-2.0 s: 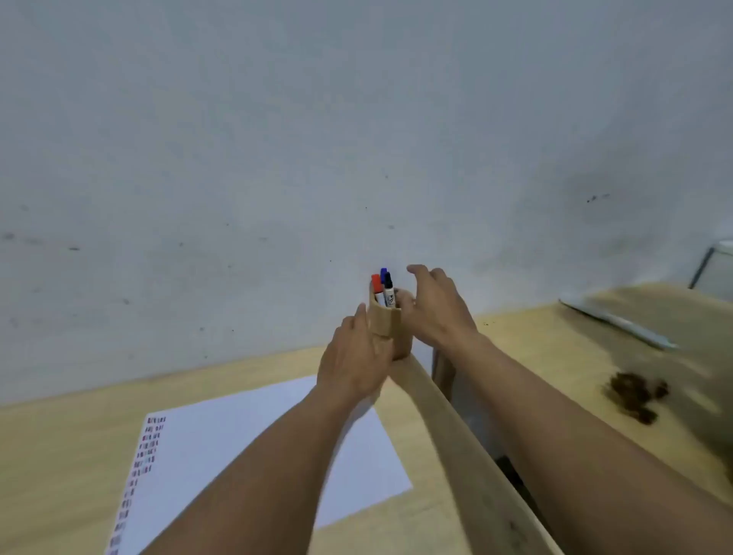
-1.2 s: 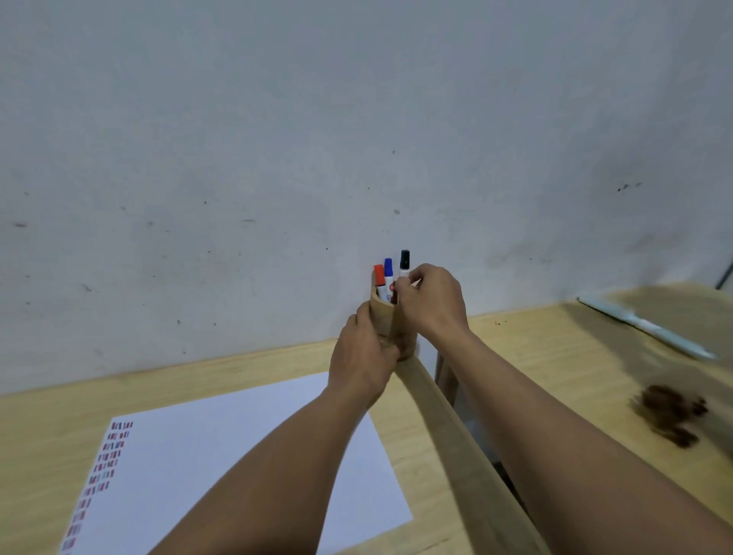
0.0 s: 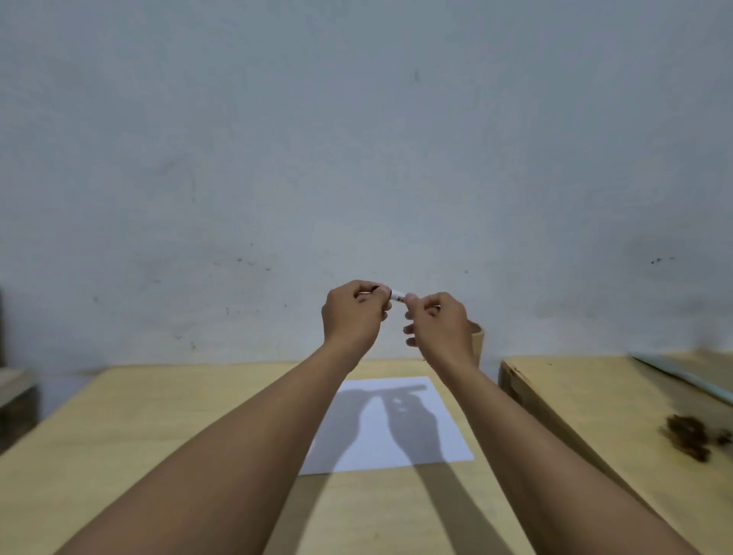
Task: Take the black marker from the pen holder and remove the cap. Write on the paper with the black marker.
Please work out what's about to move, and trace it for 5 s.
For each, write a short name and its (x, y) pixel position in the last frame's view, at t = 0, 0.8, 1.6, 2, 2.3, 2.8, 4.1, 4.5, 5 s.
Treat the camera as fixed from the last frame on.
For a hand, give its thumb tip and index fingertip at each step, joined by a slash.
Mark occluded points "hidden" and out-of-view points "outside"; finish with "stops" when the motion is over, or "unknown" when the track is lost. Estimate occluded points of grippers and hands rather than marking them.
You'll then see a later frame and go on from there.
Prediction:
black marker: (408, 300) (344, 345) (347, 353) (336, 358) (328, 373) (318, 386) (332, 370) (344, 350) (363, 340)
black marker cap: (381, 293) (311, 343) (270, 360) (271, 383) (271, 399) (271, 399) (272, 384) (297, 358) (321, 340)
left hand: (382, 291)/(389, 295) (306, 336)/(309, 352) (270, 353)/(270, 368) (277, 399)/(268, 403) (271, 405)/(256, 387) (258, 414)/(249, 392) (267, 386)/(272, 385) (293, 356)/(297, 359) (314, 338)/(322, 340)
right hand: (410, 294)/(411, 308) (323, 337)/(316, 347) (326, 345)/(322, 351) (313, 361)/(307, 373) (304, 387)/(305, 396) (299, 400)/(304, 417) (316, 371)/(314, 380) (331, 346)/(322, 356) (348, 332)/(339, 341)

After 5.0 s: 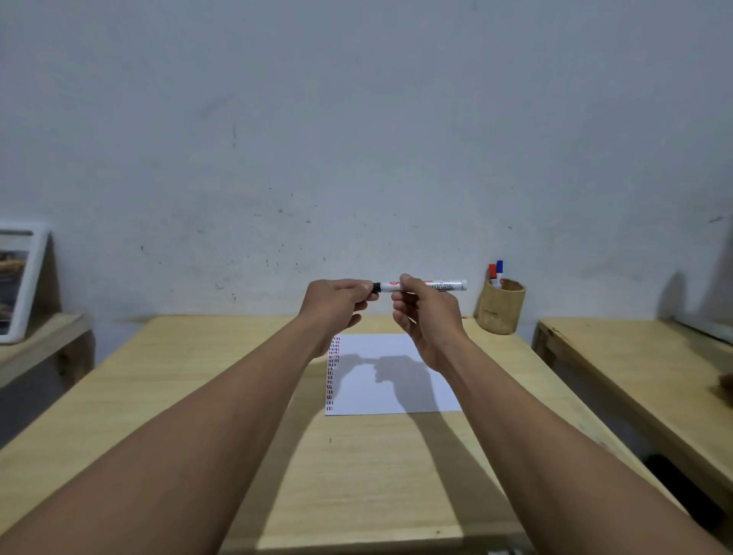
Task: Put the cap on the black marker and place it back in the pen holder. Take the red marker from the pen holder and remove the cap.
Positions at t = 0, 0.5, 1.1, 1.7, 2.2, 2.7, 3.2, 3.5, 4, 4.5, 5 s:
black marker: (418, 286) (414, 287) (475, 293) (521, 266) (508, 280) stops
black marker cap: (373, 287) (383, 281) (470, 259) (532, 242) (508, 267) hidden hidden hidden (505, 266) stops
red marker: (494, 283) (494, 283) (494, 283) (494, 283) (494, 283) (495, 276) (506, 247) (483, 240) (438, 237) (422, 238) (395, 267)
red marker cap: (491, 271) (491, 271) (491, 271) (491, 271) (491, 271) (493, 270) (505, 219) (466, 224) (415, 232) (383, 240) (319, 309)
left hand: (366, 285)/(374, 288) (377, 270)/(387, 275) (440, 253)/(449, 271) (513, 308)/(477, 284) (517, 313)/(494, 300) (492, 316)/(488, 302) (478, 288)/(461, 269) (451, 229)/(451, 226) (403, 226)/(415, 231) (374, 235)/(380, 239) (319, 304)/(318, 304)
right hand: (400, 279)/(392, 288) (412, 282)/(428, 270) (471, 280)/(473, 294) (522, 253)/(524, 254) (511, 276)/(519, 272) (492, 273)/(505, 278) (505, 226)/(507, 231) (471, 229)/(472, 229) (429, 231)/(448, 256) (393, 235)/(390, 242) (367, 275)/(362, 278)

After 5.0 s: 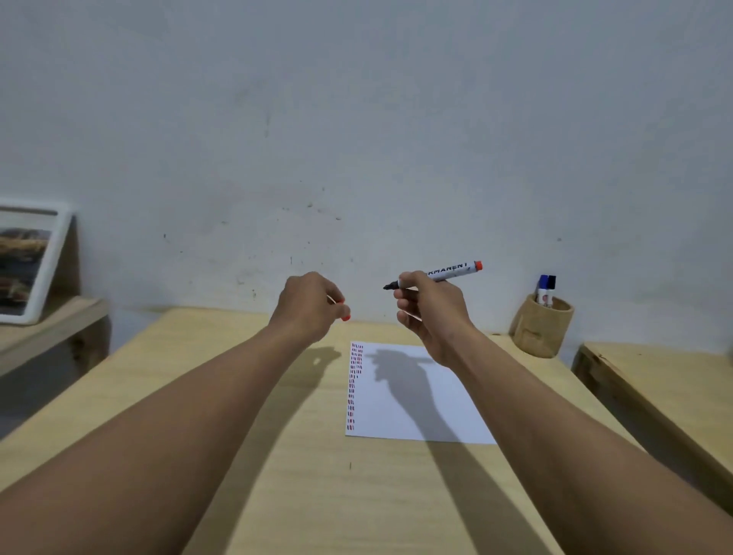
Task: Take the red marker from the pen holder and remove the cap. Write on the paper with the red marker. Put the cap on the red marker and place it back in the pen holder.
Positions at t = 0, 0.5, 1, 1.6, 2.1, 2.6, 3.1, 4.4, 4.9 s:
red marker: (435, 276) (410, 310) (394, 344) (387, 349) (405, 337) (426, 324) (456, 306) (570, 281) (562, 292)
red marker cap: (345, 316) (330, 348) (331, 356) (331, 356) (331, 353) (347, 337) (404, 305) (580, 253) (568, 272)
left hand: (346, 309)/(345, 309) (329, 354)/(330, 342) (334, 377)/(312, 353) (334, 379)/(316, 354) (334, 349)/(317, 327) (338, 328)/(345, 329) (395, 300)/(400, 300) (527, 296)/(515, 284) (552, 338)/(527, 320)
right hand: (402, 282)/(397, 285) (384, 319)/(378, 324) (371, 356)/(376, 369) (367, 359)/(372, 376) (376, 338)/(380, 345) (399, 330)/(400, 330) (435, 301)/(429, 307) (569, 271)/(566, 269) (557, 287)/(558, 296)

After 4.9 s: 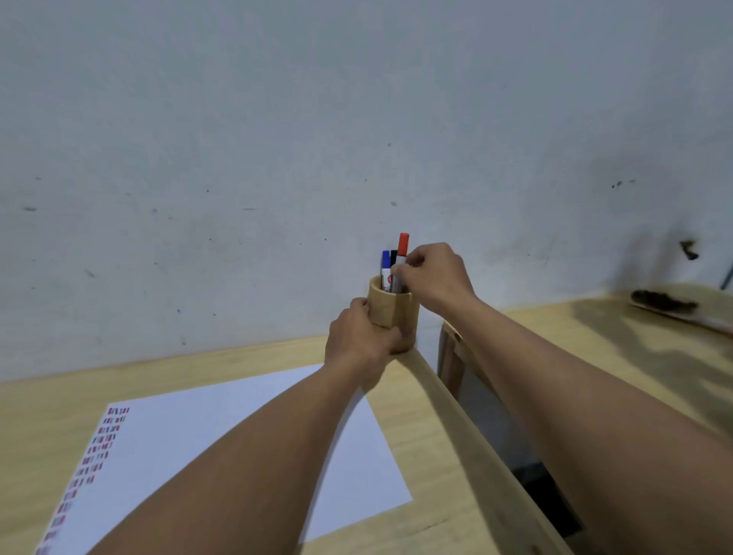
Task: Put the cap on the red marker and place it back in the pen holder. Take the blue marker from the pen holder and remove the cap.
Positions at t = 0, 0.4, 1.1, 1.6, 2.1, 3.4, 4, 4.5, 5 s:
red marker: (400, 270) (380, 283) stops
red marker cap: (403, 244) (375, 270) stops
blue marker: (386, 277) (386, 277) (392, 275) (382, 276) (380, 270) (252, 256) (217, 270) (175, 318) (161, 381)
blue marker cap: (386, 259) (386, 259) (392, 261) (376, 260) (377, 260) (202, 257) (133, 273) (100, 346) (73, 405)
left hand: (401, 329)/(375, 309) (402, 328)/(375, 308) (402, 328)/(377, 309) (409, 325)/(377, 314) (393, 331)/(373, 313) (193, 246)/(208, 249) (131, 273)/(142, 271) (25, 380)/(24, 387) (32, 457)/(25, 476)
right hand: (398, 264)/(400, 275) (401, 271)/(390, 266) (391, 273)/(393, 253) (387, 274)/(383, 279) (380, 271)/(392, 273) (242, 250)/(251, 247) (165, 264)/(147, 279) (116, 339)/(104, 339) (99, 413)/(102, 426)

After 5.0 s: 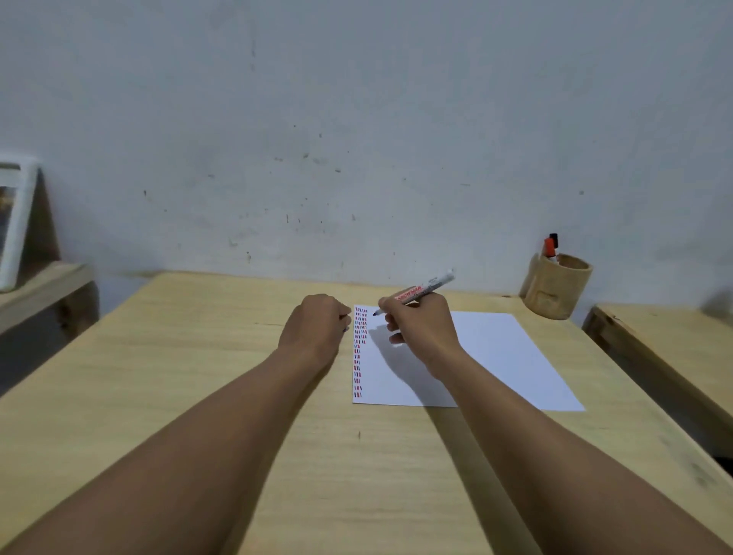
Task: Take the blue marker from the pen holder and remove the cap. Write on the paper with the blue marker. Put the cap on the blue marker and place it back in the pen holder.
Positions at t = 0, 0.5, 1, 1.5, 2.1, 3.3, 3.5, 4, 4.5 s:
blue marker: (416, 292) (403, 311) (402, 312) (410, 309) (432, 294) (495, 278) (510, 268) (592, 244) (585, 243)
blue marker cap: (371, 293) (342, 322) (342, 322) (342, 322) (359, 305) (454, 268) (474, 246) (608, 203) (598, 215)
left hand: (335, 321)/(338, 328) (333, 341)/(323, 317) (335, 342)/(326, 314) (334, 340)/(323, 316) (348, 299)/(355, 304) (458, 261)/(466, 266) (486, 240)/(491, 249) (530, 240)/(530, 247) (573, 294)/(540, 270)
right hand: (386, 301)/(383, 310) (378, 321)/(380, 338) (376, 322)/(380, 339) (382, 318)/(382, 335) (408, 290)/(403, 301) (486, 266)/(523, 258) (505, 283)/(491, 260) (593, 234)/(584, 250) (583, 235)/(583, 244)

